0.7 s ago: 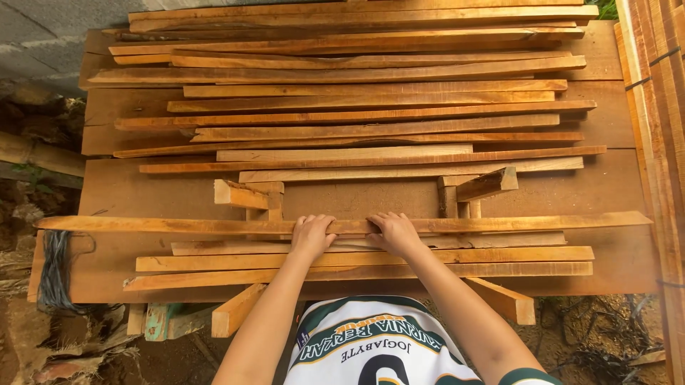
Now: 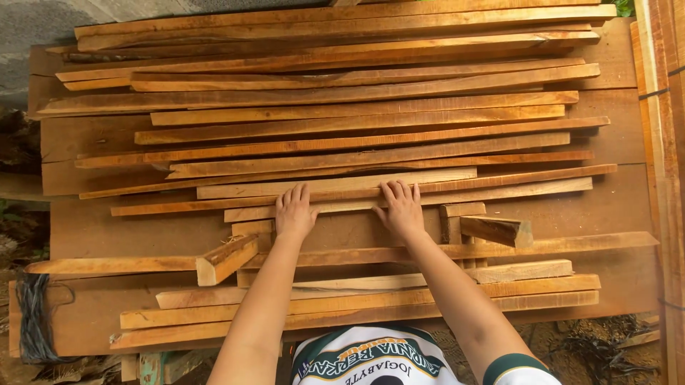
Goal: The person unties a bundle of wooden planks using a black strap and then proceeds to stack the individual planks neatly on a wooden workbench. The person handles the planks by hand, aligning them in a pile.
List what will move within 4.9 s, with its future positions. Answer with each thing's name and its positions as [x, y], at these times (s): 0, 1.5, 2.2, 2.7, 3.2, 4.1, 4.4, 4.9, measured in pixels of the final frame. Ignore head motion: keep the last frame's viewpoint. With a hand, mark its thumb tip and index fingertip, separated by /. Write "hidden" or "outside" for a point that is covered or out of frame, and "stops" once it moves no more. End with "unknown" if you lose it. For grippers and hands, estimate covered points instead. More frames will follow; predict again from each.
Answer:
long reddish-brown wooden plank: [366, 192] [376, 324] [379, 330] [372, 333] [373, 327] [370, 335] [370, 330] [368, 329]
left hand: [317, 211]/[306, 185] [312, 334]/[312, 313] [316, 338]/[315, 322] [317, 338]/[315, 321] [326, 335]/[318, 312] [332, 343]/[327, 325] [337, 340]/[329, 322] [337, 340]/[329, 331]
right hand: [376, 210]/[382, 184] [397, 325]/[393, 308] [389, 332]/[385, 319] [383, 338]/[384, 324] [381, 331]/[380, 311] [374, 342]/[377, 323] [371, 333]/[377, 316] [374, 333]/[378, 323]

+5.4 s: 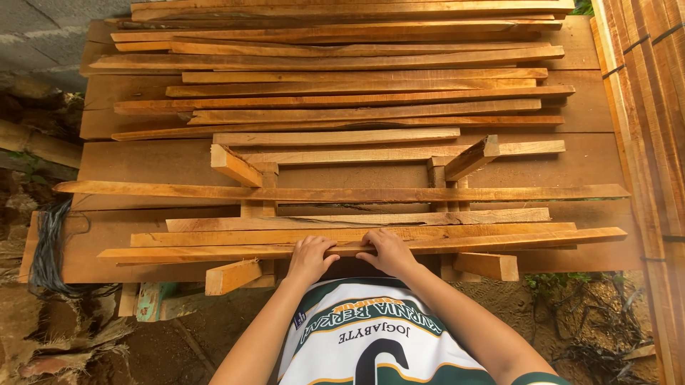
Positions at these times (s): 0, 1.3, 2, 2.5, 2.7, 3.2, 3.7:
long wooden plank with pointed ends: [344, 195] [344, 194] [348, 216] [346, 230] stops
left hand: [335, 257]/[334, 245] [331, 260]/[332, 248] [337, 229]/[324, 202] [335, 243]/[325, 229] [339, 251]/[323, 229] [324, 263]/[324, 223] [320, 262]/[324, 222]
right hand: [361, 256]/[367, 245] [360, 204]/[367, 184] [364, 228]/[364, 211] [364, 242]/[366, 225] [361, 241]/[363, 226] [351, 264]/[360, 218] [367, 261]/[357, 214]

